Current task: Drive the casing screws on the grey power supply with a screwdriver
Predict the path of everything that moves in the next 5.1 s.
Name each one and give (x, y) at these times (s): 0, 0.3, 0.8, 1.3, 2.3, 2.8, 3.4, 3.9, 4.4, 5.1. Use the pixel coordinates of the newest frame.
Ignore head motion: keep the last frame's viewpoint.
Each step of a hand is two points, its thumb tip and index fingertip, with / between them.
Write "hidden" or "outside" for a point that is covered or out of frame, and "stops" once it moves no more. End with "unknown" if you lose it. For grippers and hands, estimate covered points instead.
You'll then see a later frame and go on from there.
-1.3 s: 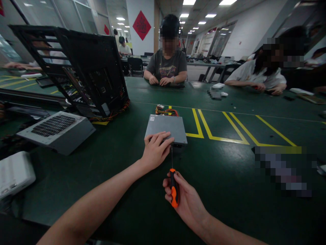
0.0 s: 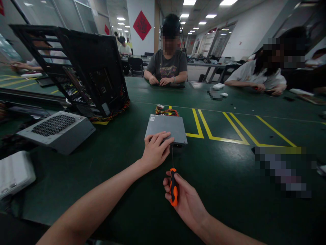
right hand: (175, 173)/(169, 174) (175, 174)/(168, 175) (173, 176)/(171, 175) (175, 173)/(168, 174) (174, 175)/(172, 177) (175, 174)/(169, 174) (176, 173)/(167, 175) (174, 175)/(172, 176) (174, 174)/(169, 174) (175, 187)/(178, 171)

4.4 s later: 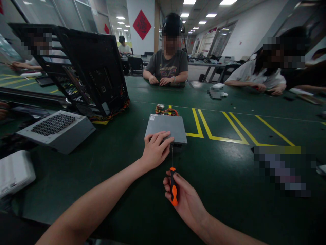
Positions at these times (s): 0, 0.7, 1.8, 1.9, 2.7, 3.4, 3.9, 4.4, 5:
right hand: (174, 174)/(168, 173) (175, 186)/(177, 170) (179, 211)/(173, 200) (179, 210)/(173, 199) (181, 211)/(171, 192) (175, 210)/(172, 190) (174, 207)/(171, 194) stops

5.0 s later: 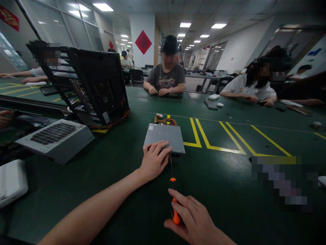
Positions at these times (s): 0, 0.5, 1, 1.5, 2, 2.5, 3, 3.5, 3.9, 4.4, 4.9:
orange and black screwdriver: (174, 195) (171, 195) (170, 194) (172, 194) (173, 195) (176, 195) (183, 194) (178, 196) stops
right hand: (171, 224)/(171, 207) (170, 222)/(163, 205) (169, 223)/(164, 204) (172, 223)/(164, 201) (170, 224)/(166, 203) (175, 215)/(177, 200) (175, 190)/(180, 189) (177, 181)/(171, 186) (177, 184)/(173, 190) (173, 188)/(175, 191) (176, 185)/(172, 186)

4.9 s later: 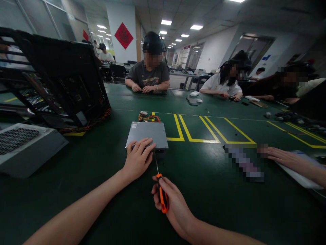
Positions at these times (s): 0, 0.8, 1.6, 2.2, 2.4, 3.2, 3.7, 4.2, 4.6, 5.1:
orange and black screwdriver: (162, 189) (161, 190) (159, 190) (158, 190) stops
right hand: (159, 179)/(156, 181) (156, 183)/(156, 186) (158, 180)/(153, 184) (155, 181)/(154, 183) (157, 180)/(151, 182) (155, 181)/(151, 184) (153, 182)/(152, 183) (155, 178)/(149, 182) (154, 179)/(151, 183) (152, 182)/(151, 185)

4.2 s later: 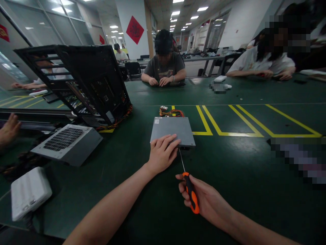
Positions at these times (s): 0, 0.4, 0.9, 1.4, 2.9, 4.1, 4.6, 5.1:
orange and black screwdriver: (191, 189) (189, 189) (189, 188) (189, 189) (188, 190) (186, 190) stops
right hand: (188, 176)/(180, 179) (187, 177)/(183, 180) (185, 180)/(184, 182) (187, 179)/(180, 180) (185, 183)/(180, 184) (187, 182)/(178, 182) (186, 184)/(176, 181) (186, 188)/(180, 185)

